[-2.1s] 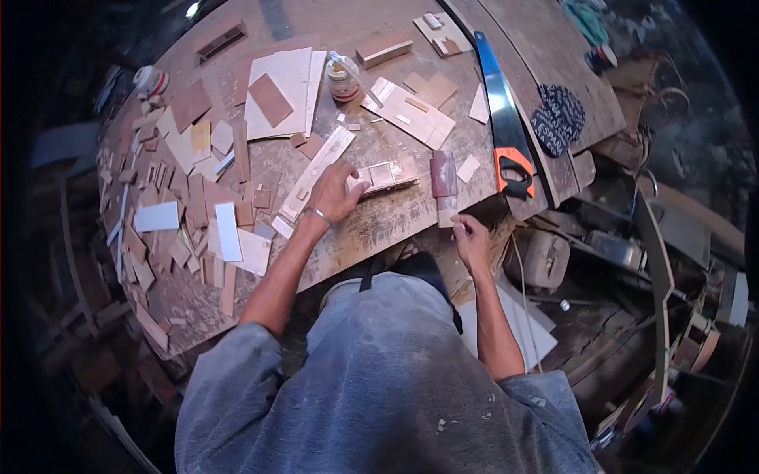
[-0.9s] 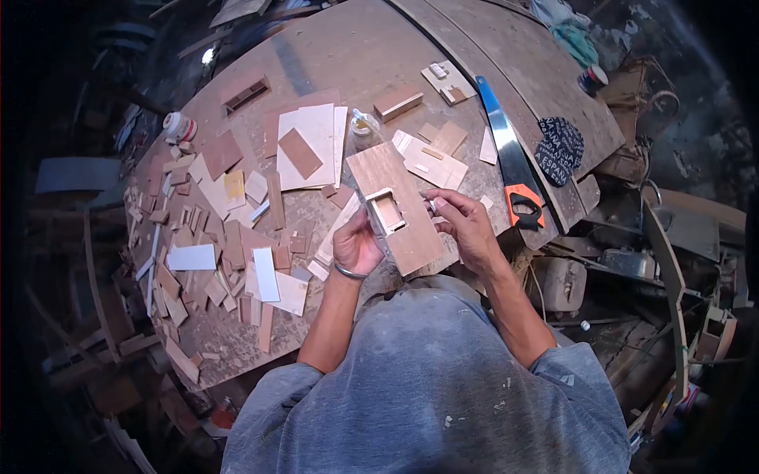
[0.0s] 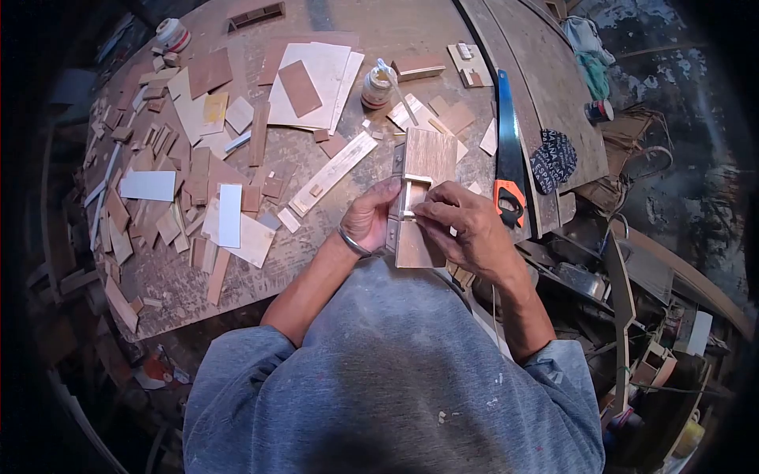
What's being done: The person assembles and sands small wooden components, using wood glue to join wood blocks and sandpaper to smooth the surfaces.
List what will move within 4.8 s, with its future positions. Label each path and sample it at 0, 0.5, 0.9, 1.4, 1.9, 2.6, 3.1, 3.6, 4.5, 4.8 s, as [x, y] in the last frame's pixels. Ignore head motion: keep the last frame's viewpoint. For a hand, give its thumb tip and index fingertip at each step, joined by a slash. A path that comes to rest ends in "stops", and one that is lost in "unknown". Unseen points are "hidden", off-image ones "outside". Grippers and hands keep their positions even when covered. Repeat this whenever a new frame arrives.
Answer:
miniature wooden cabinet: [423, 198] [425, 212] [424, 235] [421, 236] [421, 233] [417, 170] [422, 142] [422, 137] [424, 150] [429, 159]
small pale wood strip: [413, 210] hidden hidden hidden hidden [474, 178] hidden hidden [448, 176] [436, 184]
left hand: [395, 184]/[417, 176] [399, 197]/[418, 195] [394, 215]/[423, 214] [395, 222]/[419, 220] [395, 216]/[419, 209] [394, 159]/[410, 145] [393, 141]/[407, 117] [379, 138]/[407, 111] [387, 148]/[413, 122] [400, 158]/[427, 138]
right hand: [425, 226]/[418, 210] [426, 237]/[408, 225] [429, 253]/[421, 241] [428, 251]/[411, 238] [433, 250]/[429, 236] [456, 180]/[465, 156] [465, 185]/[481, 158] [462, 198]/[483, 167] [458, 206]/[459, 177] [452, 192]/[448, 177]

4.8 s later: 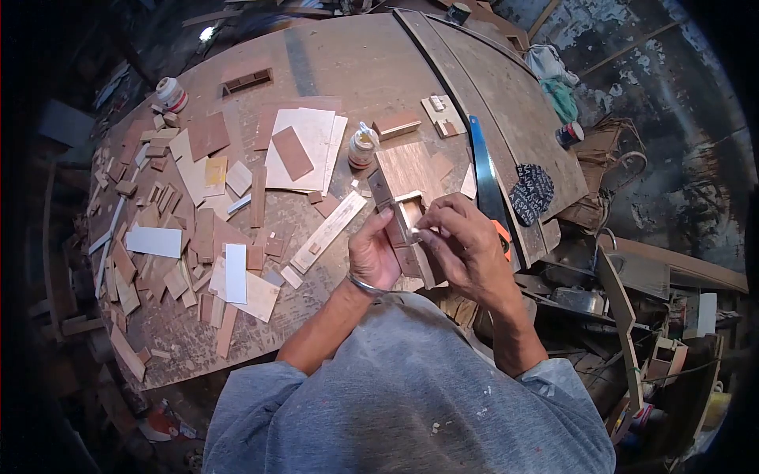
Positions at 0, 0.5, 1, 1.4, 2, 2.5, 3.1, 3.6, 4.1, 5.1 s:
miniature wooden cabinet: [409, 211] [405, 209] [403, 213] [409, 222] [417, 231] [415, 258] [420, 268] [418, 267] [413, 263] [390, 227]
small pale wood strip: [415, 230] [422, 201] [421, 205] [426, 234] [414, 251] [390, 260] [397, 265] [395, 262] [390, 247] [434, 235]
left hand: [385, 212]/[406, 193] [387, 210]/[400, 187] [380, 213]/[397, 192] [384, 215]/[405, 200] [390, 222]/[413, 211] [389, 243]/[408, 243] [391, 250]/[410, 249] [390, 251]/[411, 250] [384, 245]/[405, 246] [355, 219]/[387, 205]
right hand: [429, 235]/[424, 224] [429, 210]/[437, 206] [430, 214]/[437, 205] [438, 244]/[435, 231] [432, 257]/[426, 247] [426, 278]/[391, 267] [422, 280]/[400, 277] [422, 278]/[398, 274] [411, 271]/[389, 263] [425, 251]/[428, 224]

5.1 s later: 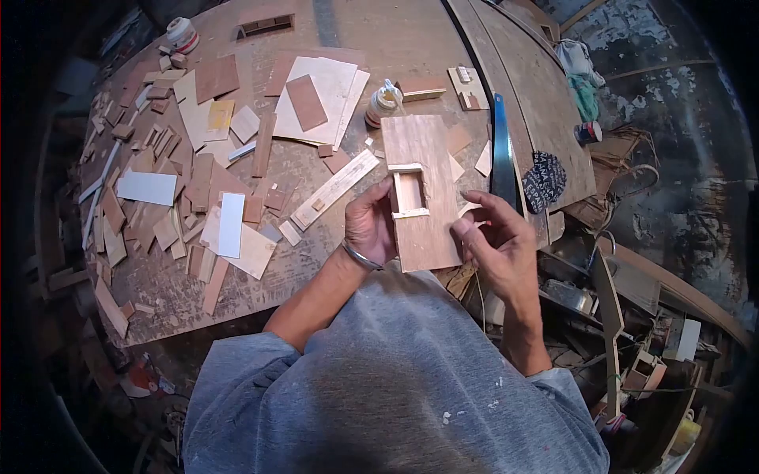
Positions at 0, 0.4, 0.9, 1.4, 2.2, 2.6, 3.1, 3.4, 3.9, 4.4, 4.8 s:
miniature wooden cabinet: [421, 193] [418, 194] [419, 195] [424, 200] [414, 226] [389, 241] [399, 254] [417, 264] [431, 270] [433, 263] [385, 225]
small pale wood strip: [468, 210] [457, 212] [441, 216] [422, 221] [410, 241] [393, 247] [393, 251] [412, 255] [435, 271] [473, 259] [430, 241]
left hand: [383, 178]/[417, 169] [386, 183]/[420, 172] [387, 182]/[418, 174] [390, 183]/[423, 179] [390, 211]/[414, 213] [375, 224]/[394, 228] [383, 235]/[402, 242] [404, 244]/[422, 250] [429, 261]/[440, 256] [435, 257]/[441, 249] [405, 225]/[396, 210]
right hand: [457, 225]/[463, 197] [447, 239]/[453, 207] [447, 239]/[453, 208] [441, 234]/[432, 212] [421, 249]/[421, 241] [401, 253]/[401, 243] [407, 263]/[402, 255] [431, 266]/[420, 263] [442, 285]/[442, 279] [476, 259]/[477, 245] [433, 243]/[434, 229]

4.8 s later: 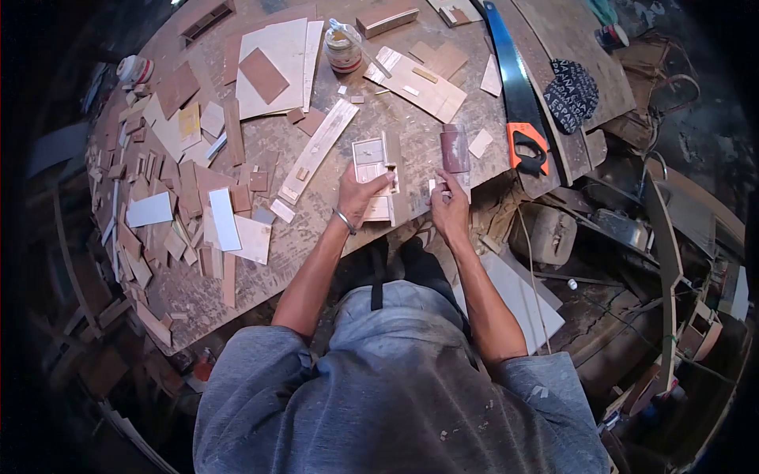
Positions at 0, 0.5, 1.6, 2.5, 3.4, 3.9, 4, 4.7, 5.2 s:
miniature wooden cabinet: [375, 179] [385, 159] [375, 160] stops
small pale wood strip: [433, 187] [448, 195] [464, 161] [459, 142] hidden hidden hidden hidden hidden
left hand: [392, 176]/[380, 160] [384, 165]/[380, 149] [449, 174]/[454, 156] stops
right hand: [436, 190]/[436, 172] [451, 194]/[451, 184] [461, 161]/[463, 160] [460, 154]/[461, 155] [460, 166]/[461, 164] stops

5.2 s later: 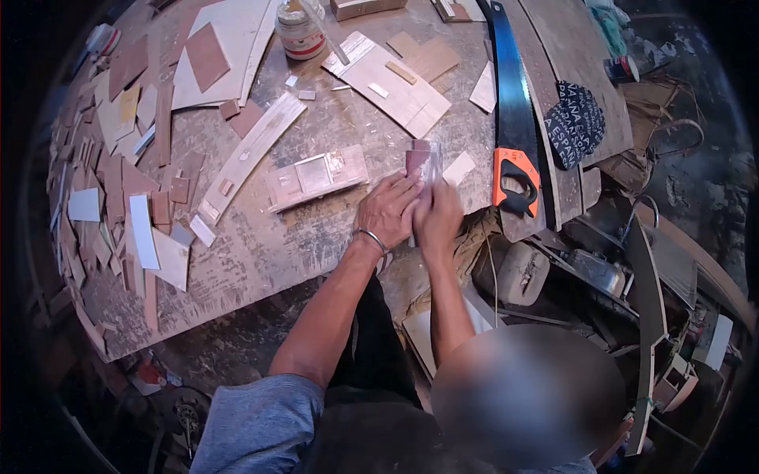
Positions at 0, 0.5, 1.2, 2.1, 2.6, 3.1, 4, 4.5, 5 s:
small pale wood strip: hidden hidden [430, 154] [435, 170] [431, 179] hidden hidden hidden hidden
left hand: [410, 205]/[418, 186] [406, 200]/[416, 184] [395, 206]/[414, 186] stops
right hand: [429, 194]/[428, 191] [430, 188]/[430, 183] [440, 152]/[439, 143] [443, 168]/[445, 164] [431, 183]/[434, 169] [434, 185]/[434, 174] [431, 191]/[432, 180] [432, 183]/[432, 174] [429, 190]/[433, 177]

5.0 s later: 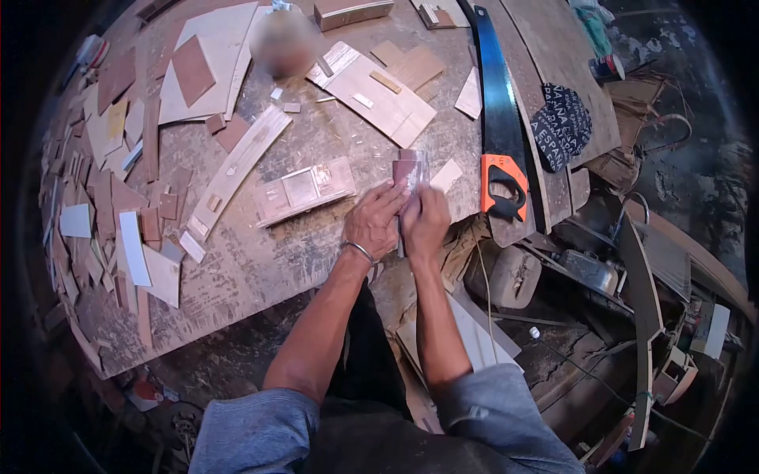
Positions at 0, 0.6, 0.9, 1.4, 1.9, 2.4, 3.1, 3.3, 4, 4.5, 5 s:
small pale wood strip: hidden hidden hidden hidden [453, 184] [422, 192] [414, 183] [420, 176] hidden hidden hidden
right hand: [417, 199]/[420, 187] [416, 194]/[419, 186] [415, 183]/[419, 175] [422, 171]/[420, 161] [457, 193]/[458, 180] [421, 197]/[424, 183] [429, 195]/[422, 183] [430, 187]/[427, 177] [419, 186]/[423, 170] [416, 192]/[422, 180] [416, 208]/[421, 192]

